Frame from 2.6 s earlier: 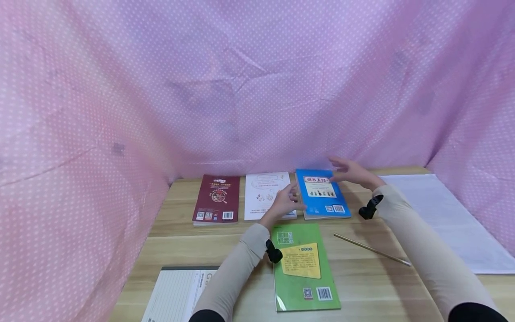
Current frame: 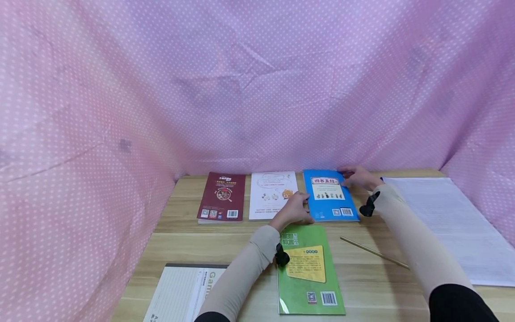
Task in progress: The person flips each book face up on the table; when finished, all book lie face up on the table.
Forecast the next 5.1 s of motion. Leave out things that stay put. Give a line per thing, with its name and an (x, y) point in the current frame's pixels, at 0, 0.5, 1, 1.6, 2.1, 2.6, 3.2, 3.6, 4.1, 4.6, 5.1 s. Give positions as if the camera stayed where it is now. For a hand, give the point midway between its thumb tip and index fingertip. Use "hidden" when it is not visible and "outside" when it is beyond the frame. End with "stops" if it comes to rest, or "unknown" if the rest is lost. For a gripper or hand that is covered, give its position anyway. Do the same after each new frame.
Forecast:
left hand: (312, 208) (312, 209) (313, 210) (313, 212) (314, 213) (315, 212) (318, 212) (319, 211) (319, 207) (324, 196) (327, 185)
right hand: (340, 178) (341, 176) (342, 174) (344, 168) (346, 167) (347, 167) (346, 169) (344, 169) (339, 168) (335, 167) (331, 168)

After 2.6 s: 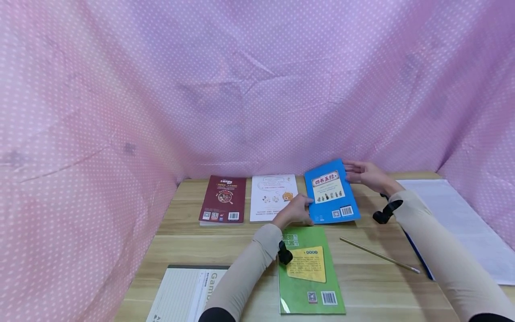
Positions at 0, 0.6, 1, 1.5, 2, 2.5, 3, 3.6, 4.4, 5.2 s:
blue book: (331, 192) (331, 191) (329, 190) (328, 189) (325, 189) (322, 189) (316, 188) (308, 187) (300, 189) (303, 190)
left hand: (314, 213) (318, 213) (318, 212) (318, 208) (323, 197) (326, 186) (319, 178) (309, 176) (294, 179) (290, 186)
right hand: (345, 169) (345, 171) (342, 171) (337, 170) (334, 169) (330, 170) (319, 171) (310, 175) (302, 184) (307, 188)

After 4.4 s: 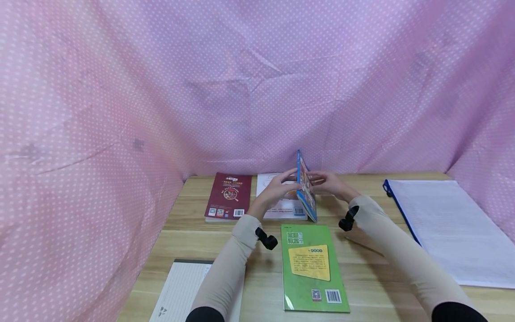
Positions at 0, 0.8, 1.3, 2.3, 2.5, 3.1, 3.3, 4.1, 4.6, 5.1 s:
blue book: (306, 187) (308, 189) (311, 191) (321, 193) (323, 194) (328, 195) (329, 195) stops
left hand: (299, 177) (296, 184) (295, 190) (302, 198) (304, 199) (309, 200) (310, 200) (313, 201) (314, 204) (315, 206)
right hand: (308, 183) (312, 187) (316, 189) (329, 191) (331, 192) (338, 192) (339, 191) (342, 191) stops

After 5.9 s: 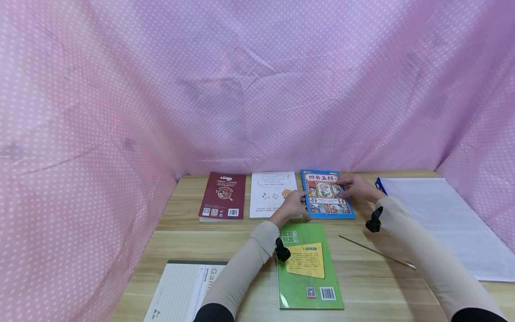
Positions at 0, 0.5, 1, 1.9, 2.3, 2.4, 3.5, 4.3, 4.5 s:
left hand: (310, 205) (310, 206) (311, 206) (298, 195) (277, 193) (272, 194) (251, 203) stops
right hand: (337, 190) (337, 189) (337, 190) (329, 183) (314, 185) (310, 186) (297, 186) (293, 186) (293, 186)

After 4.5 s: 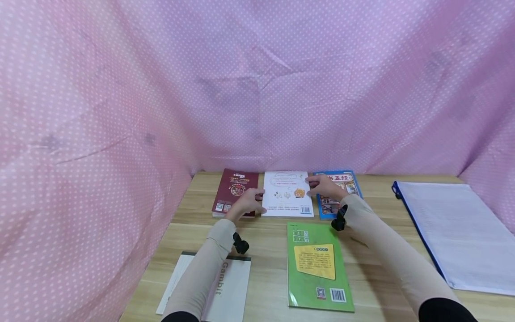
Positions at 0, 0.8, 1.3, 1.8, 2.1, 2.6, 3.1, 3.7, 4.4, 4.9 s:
right hand: (306, 186) (304, 187) (303, 187) (306, 182) (306, 181) (308, 178) (306, 174) (307, 171) (305, 168) (303, 167)

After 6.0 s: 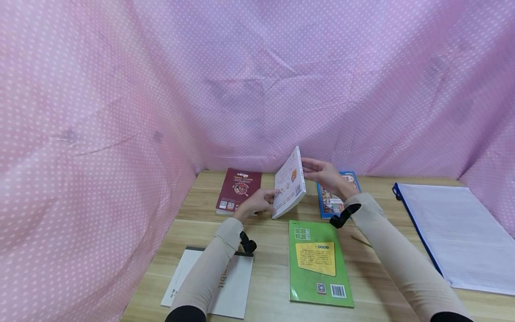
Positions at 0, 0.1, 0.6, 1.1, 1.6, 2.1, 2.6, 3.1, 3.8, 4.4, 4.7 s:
white book with orange cartoon cat: (290, 183) (289, 184) (288, 183) (285, 183) (280, 181) (280, 181) (277, 181) (272, 182) (264, 184) (261, 187) (264, 189)
left hand: (277, 202) (278, 202) (283, 197) (281, 197) (278, 194) (276, 187) (271, 176) (264, 172) (251, 177) (241, 187) (242, 190)
right hand: (302, 167) (301, 167) (300, 168) (291, 171) (283, 175) (281, 179) (277, 179) (273, 179) (270, 178) (269, 182) (273, 184)

